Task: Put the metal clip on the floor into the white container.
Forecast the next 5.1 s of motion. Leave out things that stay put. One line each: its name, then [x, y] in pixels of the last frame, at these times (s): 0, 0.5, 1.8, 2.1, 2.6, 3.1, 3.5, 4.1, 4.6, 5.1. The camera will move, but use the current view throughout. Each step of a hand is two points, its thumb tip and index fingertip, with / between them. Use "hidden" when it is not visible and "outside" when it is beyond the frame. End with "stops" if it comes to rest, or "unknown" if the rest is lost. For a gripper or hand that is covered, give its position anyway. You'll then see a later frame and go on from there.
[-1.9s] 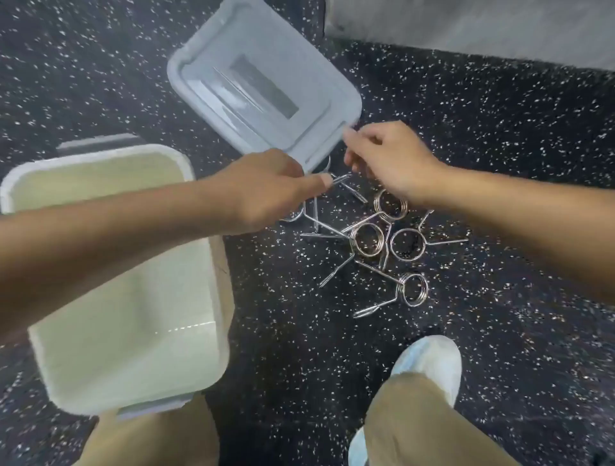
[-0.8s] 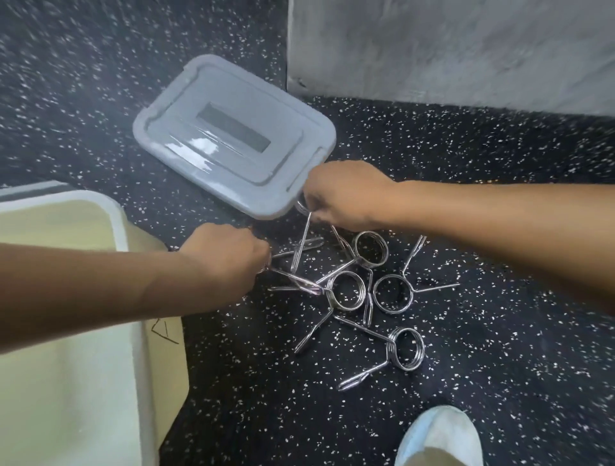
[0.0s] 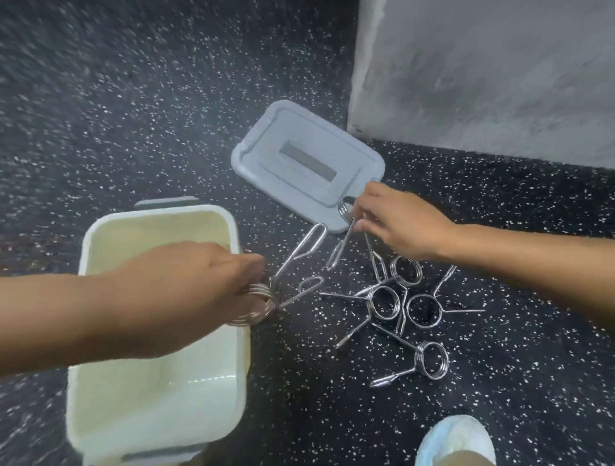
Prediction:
metal spring clip: [269, 296] [162, 342] [199, 349] [190, 350] [182, 354] stops
metal spring clip: [354, 217] [287, 251] [180, 213] [89, 240] [127, 284] [156, 289] [159, 273] hidden hidden hidden
left hand: [271, 295]/[242, 288] [137, 341]/[118, 342] [160, 342]/[169, 335] [175, 346]/[161, 337] [108, 338]/[113, 335] [101, 353]/[100, 349] [123, 326]/[117, 322] [219, 317]/[206, 304] [365, 331]/[339, 313] [362, 300]/[378, 296]
right hand: [350, 226]/[354, 222] [302, 254]/[307, 252] [221, 215]/[223, 208] [138, 237]/[150, 226] [161, 270]/[184, 272] [176, 271]/[191, 272] [178, 278]/[175, 281] [328, 280]/[311, 250] [453, 303]/[449, 295] [412, 350]/[434, 373]

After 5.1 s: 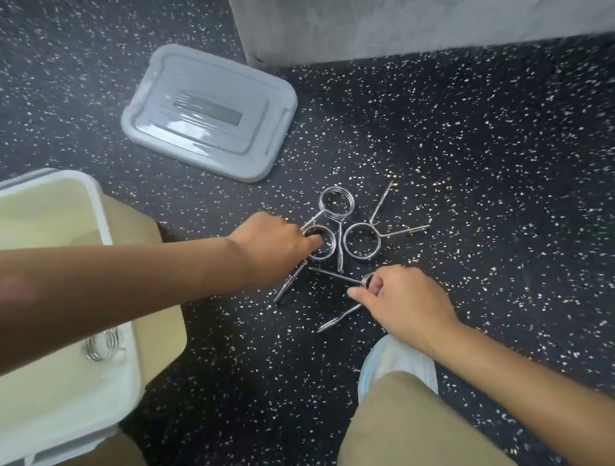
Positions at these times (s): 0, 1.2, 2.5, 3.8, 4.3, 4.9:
metal spring clip: [312, 246] [15, 295] [121, 332] [93, 341] stops
metal spring clip: [368, 285] [316, 287] [151, 229] [60, 273] [66, 271] [66, 271]
left hand: [289, 244]/[308, 236] [13, 325]/outside [93, 328]/[86, 346] [41, 362]/[17, 380] [54, 321]/[40, 337] [143, 269]/[120, 272]
right hand: [350, 284]/[379, 302] [307, 297]/[328, 311] [153, 251]/[173, 259] [86, 243]/[88, 252] [173, 247]/[177, 237] [366, 233]/[369, 229]

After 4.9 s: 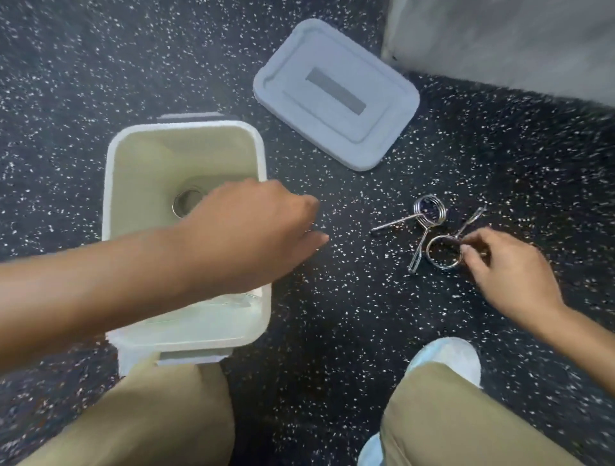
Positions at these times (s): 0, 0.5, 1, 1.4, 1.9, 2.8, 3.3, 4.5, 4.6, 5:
metal spring clip: [427, 216] [427, 216] [431, 215] [422, 200] [352, 168] [201, 266] [198, 268] [159, 268] stops
metal spring clip: [451, 249] [451, 249] [451, 249] [452, 250] [434, 246] [344, 219] [245, 180] [171, 197] [171, 195] [157, 189]
left hand: [329, 230]/[294, 225] [430, 225]/[402, 202] [411, 210]/[430, 209] [417, 196]/[415, 196] [353, 174]/[338, 168] [191, 262]/[168, 279] [207, 262]/[188, 280] [170, 264]/[155, 284] [170, 262]/[154, 285] [162, 248]/[148, 274]
right hand: [465, 248]/[466, 245] [483, 252]/[486, 253] [461, 247]/[468, 251] [459, 243]/[471, 255] [437, 245]/[450, 257] [342, 216]/[361, 237] [255, 188]/[286, 200] [182, 192]/[210, 211] [183, 192]/[213, 213] [185, 168]/[201, 185]

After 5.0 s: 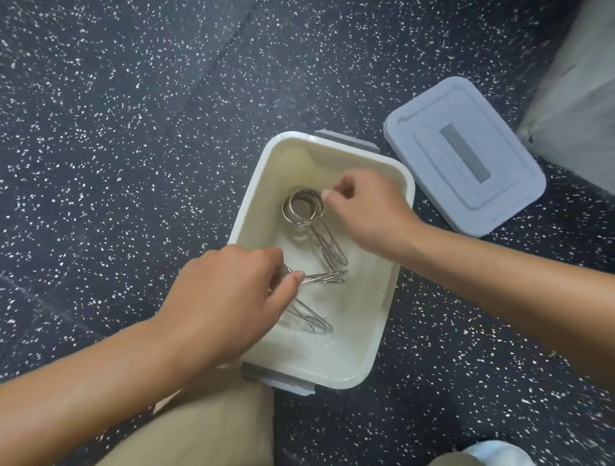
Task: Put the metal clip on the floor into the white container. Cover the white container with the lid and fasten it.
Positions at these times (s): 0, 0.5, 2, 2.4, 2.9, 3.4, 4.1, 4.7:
gray plastic lid with handle: [464, 155] [464, 155] [515, 254] [417, 261] [344, 265] [318, 259] [317, 256] [339, 244]
left hand: [306, 268]/[271, 283] [317, 256]/[281, 272] [311, 250]/[268, 266] [316, 215]/[273, 239] [290, 240]/[269, 232] [298, 361]/[295, 269] [257, 359]/[320, 303] [370, 300]/[347, 290]
right hand: [326, 188]/[330, 207] [459, 144]/[469, 132] [510, 239]/[552, 276] [420, 253]/[450, 289] [325, 253]/[378, 273] [323, 210]/[314, 216] [342, 154]/[355, 149] [431, 214]/[409, 234]

